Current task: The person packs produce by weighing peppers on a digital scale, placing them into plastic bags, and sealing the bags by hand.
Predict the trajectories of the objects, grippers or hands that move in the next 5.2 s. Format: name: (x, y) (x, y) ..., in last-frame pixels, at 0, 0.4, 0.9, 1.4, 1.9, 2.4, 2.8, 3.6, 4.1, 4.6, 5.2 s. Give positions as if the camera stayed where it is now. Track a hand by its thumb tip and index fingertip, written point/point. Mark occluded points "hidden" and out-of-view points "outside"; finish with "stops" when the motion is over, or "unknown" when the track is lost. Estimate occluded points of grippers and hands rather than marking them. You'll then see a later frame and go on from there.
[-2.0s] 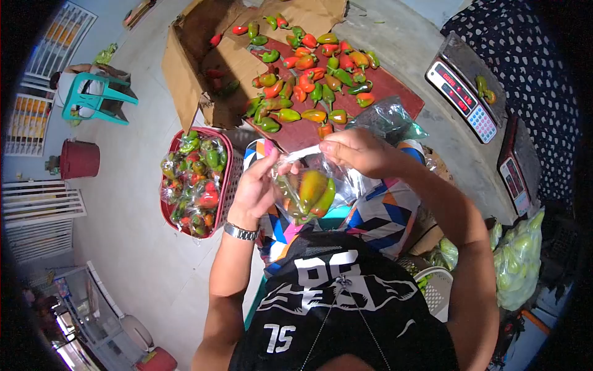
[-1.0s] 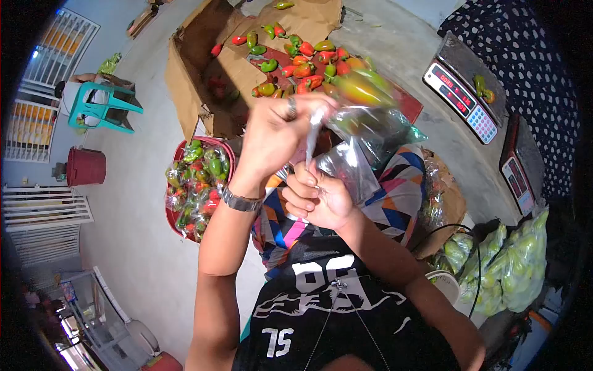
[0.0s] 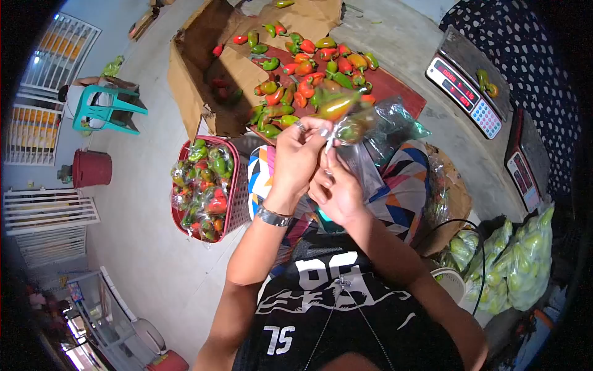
clear bag of peppers: (343, 113) (335, 124) (359, 100) (320, 211) (329, 188) (322, 185) (316, 181) (325, 182) (324, 189) (322, 196) (321, 165)
left hand: (327, 130)/(330, 129) (326, 127)/(322, 123) (333, 113)/(335, 105) (332, 183)/(336, 181) (321, 167)/(326, 163) (318, 177)/(324, 170) (317, 169)/(320, 164) (319, 169)/(320, 161) (322, 177)/(323, 169) (321, 187)/(321, 186) (314, 179)/(316, 176)
right hand: (332, 148)/(322, 165) (343, 133)/(340, 153) (350, 119)/(342, 130) (331, 174)/(326, 162) (337, 176)/(326, 160) (341, 180)/(333, 167) (332, 175)/(331, 175) (327, 174)/(329, 164) (328, 176)/(331, 171) (328, 187)/(331, 178) (321, 179)/(323, 172)

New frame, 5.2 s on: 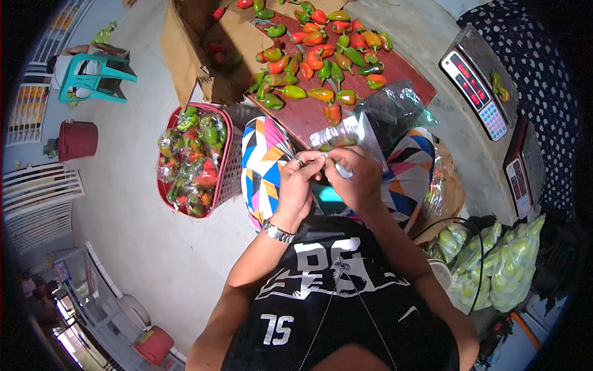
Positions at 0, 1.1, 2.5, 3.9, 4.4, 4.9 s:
clear bag of peppers: (335, 146) (331, 159) (171, 145) stops
clear plastic bag: hidden hidden (344, 147) (449, 107) (504, 116) (445, 162)
left hand: (320, 159)/(323, 155) (323, 154)/(328, 142) (176, 159)/(171, 156) (330, 145)/(318, 137) (411, 143)/(414, 142) (397, 302)/(412, 304)
right hand: (329, 160)/(333, 153) (326, 154)/(333, 150) (340, 158)/(344, 155) (467, 110)/(462, 105) (531, 142)/(532, 127) (492, 167)/(491, 155)

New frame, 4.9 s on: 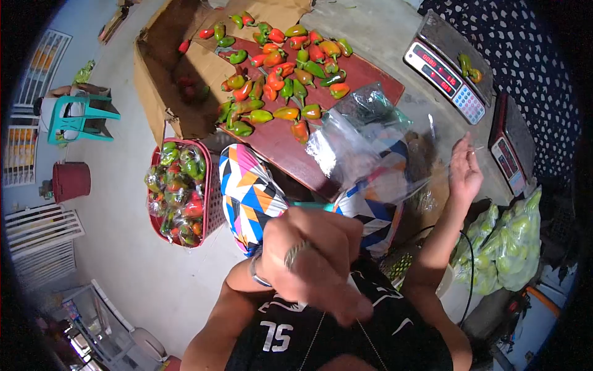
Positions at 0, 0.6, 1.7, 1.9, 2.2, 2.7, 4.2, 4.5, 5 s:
clear plastic bag: (422, 158) (416, 173) (313, 189) (295, 193) (294, 196) (291, 181) (267, 186) (266, 193) (275, 182)
orange-green pepper: (296, 32) (296, 32) (296, 32) (296, 32) (296, 32) (296, 32) (296, 32) (292, 33) (297, 19)
red pepper: (298, 42) (298, 42) (298, 42) (298, 42) (298, 42) (298, 42) (298, 42) (296, 43) (300, 28)
left hand: (323, 320)/(350, 322) (342, 225)/(342, 212) (296, 206)/(290, 194) (272, 198)/(268, 188) (273, 185)/(277, 182) (282, 178)/(276, 179) (245, 216)/(255, 192) (245, 218)/(253, 186) (254, 208)/(261, 174)
right hand: (472, 153)/(470, 140) (434, 164)/(434, 154) (286, 196)/(275, 176) (282, 174)/(284, 171) (287, 175)/(289, 169) (287, 174)/(296, 167) (277, 69)/(275, 58) (295, 51)/(290, 26) (297, 38)/(293, 12)

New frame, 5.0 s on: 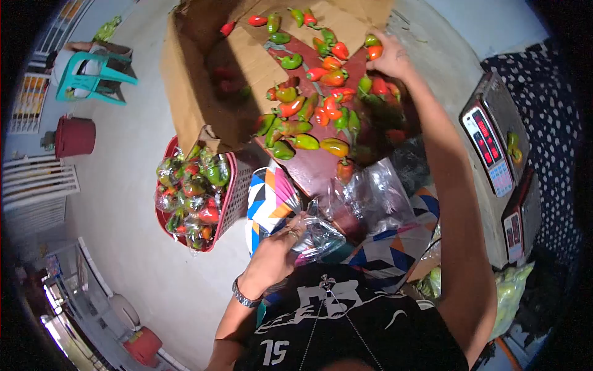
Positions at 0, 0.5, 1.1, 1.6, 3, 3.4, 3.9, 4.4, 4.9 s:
clear plastic bag: (317, 234) (337, 239) (339, 242) (341, 250) (343, 245) (341, 249) (337, 249) (327, 247) (332, 247)
orange-green pepper: (372, 42) (510, 101) (504, 109) stops
red pepper: (373, 53) (509, 108) (507, 114) (505, 119) stops
long green pepper: (512, 144) (512, 144) (512, 144) (512, 144) (512, 144) (513, 137) (469, 94) (311, 98) (316, 88)
olive-orange pepper: (335, 78) (335, 78) (335, 78) (335, 78) (335, 78) (335, 78) (335, 78) (353, 73) (373, 68)
left hand: (290, 254)/(305, 222) (304, 257)/(326, 228) (304, 259)/(322, 231) (306, 262)/(323, 234) (304, 255)/(324, 228) (304, 262)/(323, 234) (303, 261)/(323, 233) (298, 261)/(311, 234) (298, 258)/(316, 231)
right hand: (367, 64)/(370, 32) (501, 113)/(512, 94) (497, 113)/(501, 99) (506, 113)/(514, 98) (527, 150)/(526, 150) (510, 136)/(525, 140) (454, 93)/(464, 84) (316, 87)/(324, 75) (374, 59)/(368, 62)

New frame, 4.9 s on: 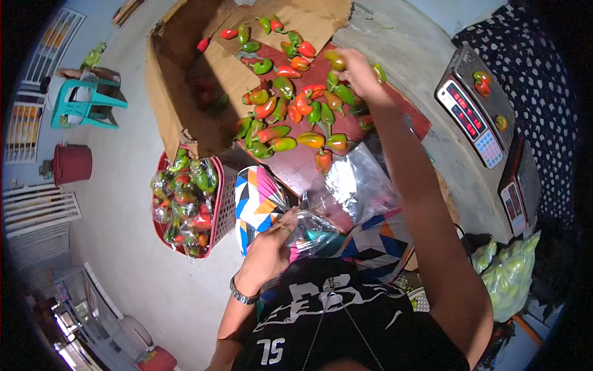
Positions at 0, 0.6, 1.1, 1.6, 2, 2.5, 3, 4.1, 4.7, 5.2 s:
clear plastic bag: (313, 233) (327, 235) (326, 234) (329, 238) (327, 238) (327, 238) (326, 237) (333, 229) (322, 202) (322, 157)
red pepper: (482, 88) (482, 88) (482, 88) (482, 88) (482, 88) (482, 88) (482, 88) (490, 96) (505, 94) (409, 144)
yellow-green pepper: (500, 122) (500, 122) (500, 122) (500, 122) (500, 122) hidden hidden hidden hidden (344, 155)
olive-orange pepper: (335, 59) (505, 104) (490, 99) (491, 103) (491, 103) (491, 103) (491, 103) hidden hidden (376, 161)
left hand: (282, 247)/(296, 219) (298, 249)/(314, 220) (292, 248)/(310, 218) stops
right hand: (334, 51)/(330, 54) (497, 100)/(510, 105) (484, 95)/(503, 104) (513, 93)/(529, 103) (507, 95)/(523, 104) (498, 94)/(514, 105) (496, 96)/(513, 105) (481, 95)/(500, 98) (496, 88)/(504, 93) (430, 142)/(390, 111)

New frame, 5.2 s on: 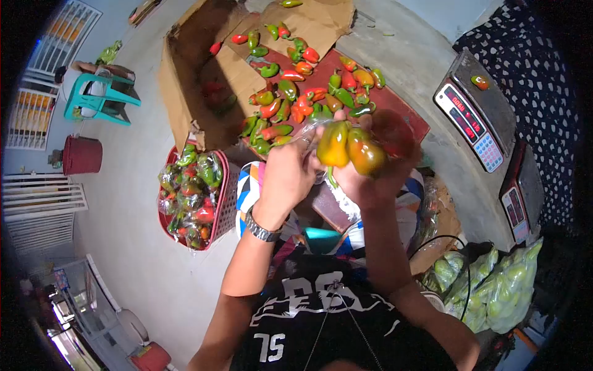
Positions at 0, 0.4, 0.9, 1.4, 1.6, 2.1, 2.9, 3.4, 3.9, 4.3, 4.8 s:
clear plastic bag: (315, 148) (309, 168) (316, 180) (310, 174) (313, 181) (294, 191) (280, 231) (288, 228) (286, 230) (303, 227) (317, 230)
red pepper: (394, 134) (333, 151) (323, 177) hidden hidden hidden hidden hidden hidden hidden hidden
yellow-green pepper: (334, 145) (314, 164) (332, 201) (316, 198) (310, 197) (292, 194) (264, 215) (276, 211) (280, 214) (291, 210) hidden
olive-orange pepper: (365, 152) (312, 155) (342, 181) (328, 177) (320, 191) hidden hidden hidden hidden hidden hidden
handful of green and red peppers: hidden hidden hidden hidden hidden hidden hidden (309, 88) (333, 80) (356, 73) (503, 105)
left hand: (312, 156)/(314, 132) (303, 178)/(299, 139) (312, 185)/(317, 155) (317, 198)/(326, 171) (317, 205)/(325, 175) (274, 210)/(280, 173) (259, 269)/(272, 236) (268, 261)/(283, 236) (268, 263)/(285, 227) (279, 257)/(303, 219) (287, 258)/(312, 219)
right hand: (414, 132)/(376, 104) (331, 165)/(321, 135) (319, 184)/(326, 167) (317, 184)/(318, 175) (321, 181)/(315, 168) (318, 189)/(304, 171) (282, 92)/(288, 78) (309, 79)/(305, 79) (242, 132)/(244, 123) (359, 60)/(342, 56) (499, 101)/(507, 100)

